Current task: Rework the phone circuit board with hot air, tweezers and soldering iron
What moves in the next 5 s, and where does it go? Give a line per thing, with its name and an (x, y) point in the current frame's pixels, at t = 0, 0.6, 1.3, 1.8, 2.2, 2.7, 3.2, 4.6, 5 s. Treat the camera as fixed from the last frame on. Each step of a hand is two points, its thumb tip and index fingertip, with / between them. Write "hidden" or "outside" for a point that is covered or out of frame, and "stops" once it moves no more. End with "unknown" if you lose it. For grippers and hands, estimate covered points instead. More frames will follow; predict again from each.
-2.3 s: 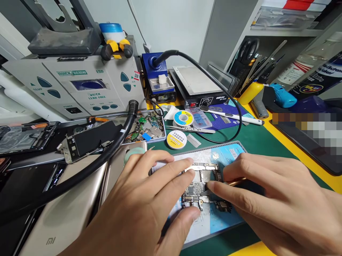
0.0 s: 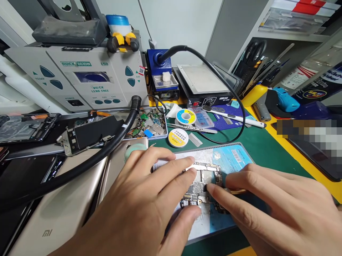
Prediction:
gold-handled craft knife: (238, 191) (239, 194) (246, 188) (247, 189) (249, 190) (244, 195) (240, 194) (243, 194) (240, 197)
left hand: (194, 194)/(200, 175) (190, 196)/(198, 176) (202, 200)/(207, 166) (196, 200)/(203, 170) (193, 198)/(196, 177) (194, 196)/(199, 176) (192, 196)/(200, 176) (197, 197)/(202, 173) (192, 192)/(200, 175)
right hand: (237, 198)/(210, 189) (239, 201)/(210, 191) (236, 198)/(212, 186) (244, 197)/(216, 191) (243, 204)/(218, 191) (245, 206)/(217, 192) (239, 201)/(212, 188) (243, 195)/(212, 189) (231, 219)/(210, 190)

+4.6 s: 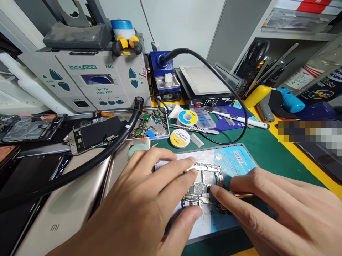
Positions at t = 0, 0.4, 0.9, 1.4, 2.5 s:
gold-handled craft knife: (244, 195) (241, 198) (255, 188) (258, 186) (276, 183)
left hand: (197, 197)/(203, 173) (192, 192)/(201, 175) (192, 197)/(198, 183) (187, 192)/(201, 171) (188, 198)/(202, 176)
right hand: (245, 196)/(213, 189) (232, 220)/(211, 190) (245, 194)/(216, 185) (247, 193)/(219, 184) (247, 178)/(224, 183)

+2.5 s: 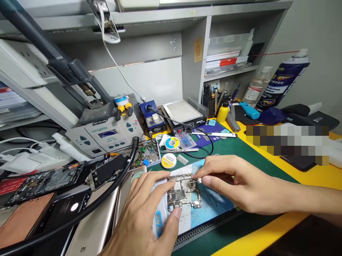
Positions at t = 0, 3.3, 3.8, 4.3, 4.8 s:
gold-handled craft knife: (219, 178) hidden (220, 180) (227, 186) (231, 192)

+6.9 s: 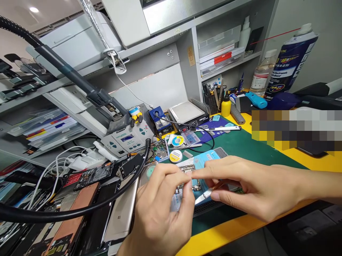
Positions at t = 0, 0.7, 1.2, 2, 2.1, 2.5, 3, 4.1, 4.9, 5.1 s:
gold-handled craft knife: (220, 189) (222, 196) (219, 192) (224, 202) (224, 203) (215, 191) (214, 188) (211, 184) stops
left hand: (184, 184)/(190, 179) (196, 189)/(200, 187) (191, 189)/(199, 192) (189, 187)/(200, 186) (187, 189)/(199, 186) (184, 187)/(189, 189) (188, 179)/(197, 183) (190, 179)/(195, 180) (193, 180)/(199, 170) (191, 184)/(201, 181)
right hand: (213, 196)/(184, 182) (216, 203)/(186, 195) (218, 196)/(187, 193) (217, 213)/(186, 194) (217, 214)/(184, 193) (215, 200)/(183, 182) (215, 191)/(188, 174) (213, 184)/(191, 176) (215, 188)/(193, 181) (214, 189)/(192, 179)

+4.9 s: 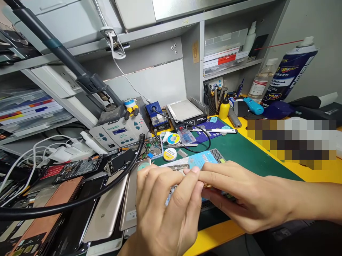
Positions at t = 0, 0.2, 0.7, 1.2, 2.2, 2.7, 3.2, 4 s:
gold-handled craft knife: (208, 186) (209, 187) (208, 187) hidden hidden hidden hidden (239, 150)
left hand: (188, 180)/(196, 171) (186, 185)/(198, 182) (190, 182)/(199, 182) (188, 186)/(197, 187) (193, 179)/(200, 185) (196, 176)/(203, 183) (191, 177)/(201, 182) (166, 188)/(174, 168)
right hand: (210, 190)/(189, 182) (210, 192)/(188, 180) (212, 190)/(189, 184) (212, 193)/(188, 182) (209, 182)/(196, 182) (212, 180)/(208, 190) (213, 185)/(198, 188) (205, 147)/(197, 146)

